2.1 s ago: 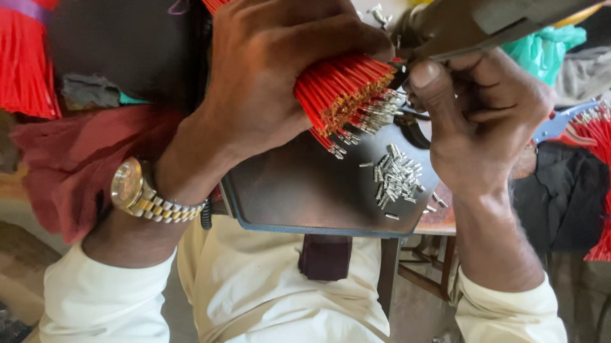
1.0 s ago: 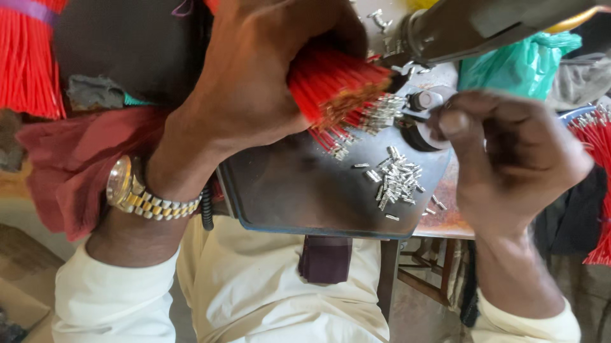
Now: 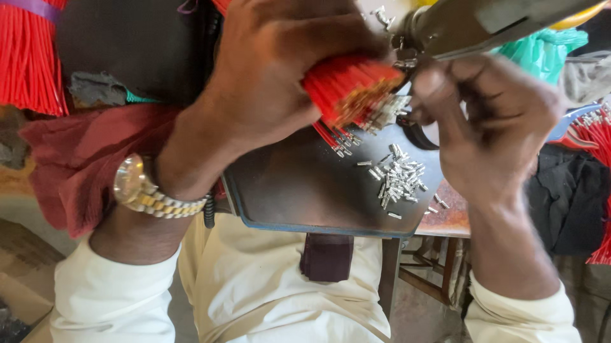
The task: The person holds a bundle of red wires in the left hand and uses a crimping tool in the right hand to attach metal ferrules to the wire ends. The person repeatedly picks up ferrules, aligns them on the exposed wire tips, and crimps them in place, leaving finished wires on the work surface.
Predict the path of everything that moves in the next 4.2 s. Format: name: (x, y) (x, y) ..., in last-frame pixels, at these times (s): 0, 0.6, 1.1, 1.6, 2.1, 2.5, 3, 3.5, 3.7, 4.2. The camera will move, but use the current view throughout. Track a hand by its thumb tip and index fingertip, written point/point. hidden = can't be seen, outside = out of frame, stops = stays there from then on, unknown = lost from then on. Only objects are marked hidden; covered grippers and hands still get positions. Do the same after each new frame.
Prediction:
bundle of red wires: (342, 82) (337, 76) (333, 84) (339, 85) (320, 91) (332, 78) (331, 77) (333, 80) stops
left hand: (359, 76)/(367, 57) (342, 70)/(356, 53) (356, 76)/(366, 55) (356, 81)/(369, 54) (355, 103)/(350, 72) (348, 78)/(362, 50) (349, 75)/(348, 54) (361, 71)/(351, 53) (361, 77)/(368, 58) (354, 75)/(367, 55)
right hand: (427, 80)/(430, 86) (360, 175)/(356, 160) (434, 88)/(444, 72) (423, 66)/(431, 74) (416, 128)/(421, 124) (409, 164)/(413, 159) (372, 166)/(395, 155) (398, 148)/(402, 137) (459, 89)/(473, 86) (420, 67)/(428, 72)

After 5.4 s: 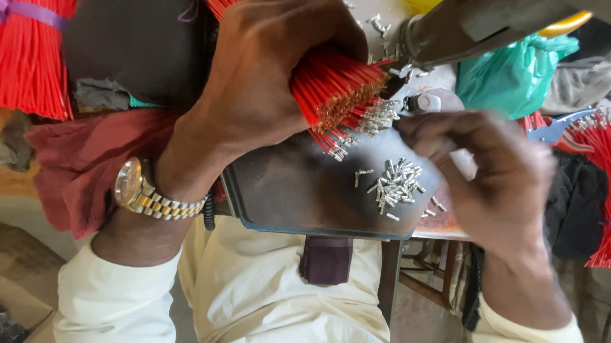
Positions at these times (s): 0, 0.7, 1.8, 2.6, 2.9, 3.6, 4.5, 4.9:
bundle of red wires: (329, 81) (336, 89) (332, 80) (338, 88) (328, 95) (329, 83) (334, 92) (324, 81)
left hand: (350, 79)/(344, 59) (349, 80)/(365, 54) (354, 79)/(351, 58) (352, 83)/(365, 56) (360, 93)/(353, 72) (354, 82)/(343, 58) (354, 86)/(364, 60) (340, 77)/(349, 57)
right hand: (421, 142)/(428, 132) (416, 71)/(423, 70) (411, 133)/(416, 125) (420, 73)/(424, 88) (413, 103)/(417, 109) (438, 111)/(448, 106) (415, 80)/(415, 92) (393, 168)/(390, 155)

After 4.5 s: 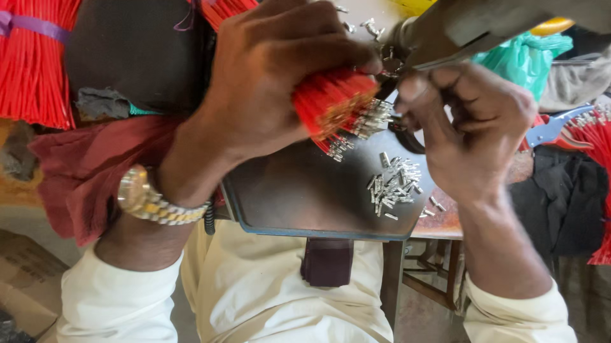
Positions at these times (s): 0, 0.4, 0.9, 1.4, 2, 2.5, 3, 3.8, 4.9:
bundle of red wires: (329, 95) (320, 85) (319, 85) (318, 88) (320, 100) (334, 97) (320, 90) (321, 100) (323, 90)
left hand: (350, 89)/(358, 64) (335, 81)/(343, 60) (337, 83)/(336, 63) (355, 80)/(330, 66) (362, 77)/(351, 64) (362, 84)/(370, 50) (354, 76)/(358, 48) (361, 82)/(365, 61) (355, 80)/(364, 46)
right hand: (410, 81)/(411, 93) (392, 169)/(388, 156) (397, 154)/(391, 142) (440, 110)/(448, 104) (400, 80)/(407, 83) (401, 80)/(411, 94) (393, 161)/(392, 147) (403, 78)/(412, 81) (408, 132)/(413, 122)

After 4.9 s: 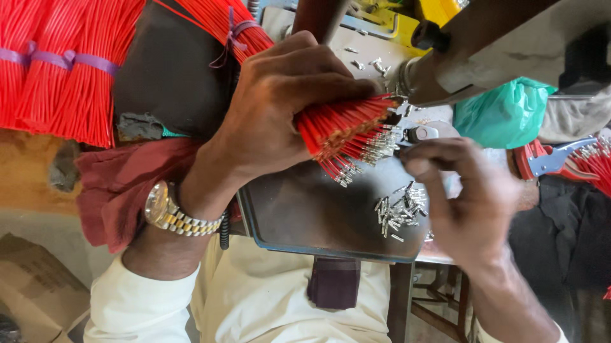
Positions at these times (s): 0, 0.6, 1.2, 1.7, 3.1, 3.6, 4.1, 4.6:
bundle of red wires: (334, 119) (333, 128) (336, 126) (333, 115) (320, 134) (331, 118) (330, 120) (331, 125)
left hand: (363, 111)/(372, 82) (370, 111)/(375, 95) (370, 117)/(381, 93) (366, 113)/(355, 93) (355, 139)/(353, 119) (362, 112)/(349, 98) (354, 102)/(340, 100) (362, 110)/(356, 105)
right hand: (413, 158)/(418, 150) (409, 106)/(421, 108) (413, 119)/(415, 129) (375, 198)/(386, 191) (418, 149)/(419, 143) (395, 172)/(406, 167) (442, 150)/(478, 140) (447, 125)/(460, 120)

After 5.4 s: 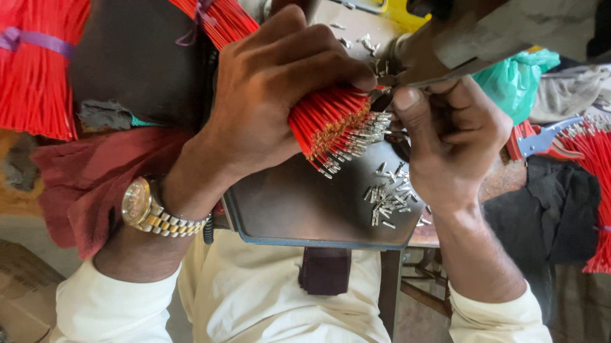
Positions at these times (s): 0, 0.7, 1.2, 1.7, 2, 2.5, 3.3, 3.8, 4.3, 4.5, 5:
bundle of red wires: (325, 111) (304, 118) (324, 104) (325, 106) (322, 106) (331, 109) (319, 101) (320, 111) (332, 109) (326, 110) (318, 101)
left hand: (354, 96)/(356, 81) (348, 115)/(344, 97) (350, 95)/(341, 78) (350, 93)/(332, 83) (352, 89)/(339, 79) (351, 99)/(359, 76) (352, 92)/(344, 71) (351, 94)/(352, 83) (349, 99)/(361, 80) (355, 100)/(359, 81) (344, 91)/(341, 74)
right hand: (402, 92)/(408, 95) (400, 151)/(398, 136) (393, 172)/(401, 160) (398, 158)/(398, 144) (431, 119)/(431, 111) (405, 90)/(416, 97) (382, 158)/(390, 149) (425, 107)/(430, 102) (407, 87)/(424, 101) (405, 97)/(415, 110) (394, 153)/(396, 143)

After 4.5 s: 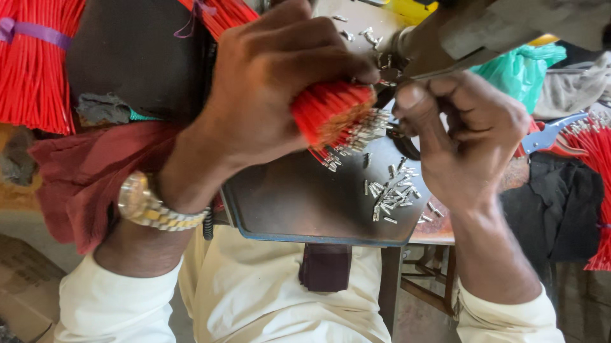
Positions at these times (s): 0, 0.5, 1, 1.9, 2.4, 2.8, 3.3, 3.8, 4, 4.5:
bundle of red wires: (327, 105) (319, 96) (321, 104) (318, 93) (320, 100) (319, 104) (334, 99) (323, 95) stops
left hand: (357, 95)/(361, 75) (346, 85)/(342, 68) (354, 87)/(356, 71) (340, 92)/(350, 65) (347, 95)/(341, 76) (343, 92)/(349, 69) (347, 96)/(361, 67) (339, 89)/(346, 68) (341, 91)/(339, 73) (340, 92)/(329, 74)
right hand: (408, 92)/(417, 105) (396, 149)/(398, 139) (420, 87)/(428, 85) (378, 201)/(372, 181) (435, 109)/(443, 101) (406, 79)/(415, 83) (412, 82)/(422, 95) (383, 195)/(371, 182) (384, 184)/(378, 170) (369, 185)/(361, 170)

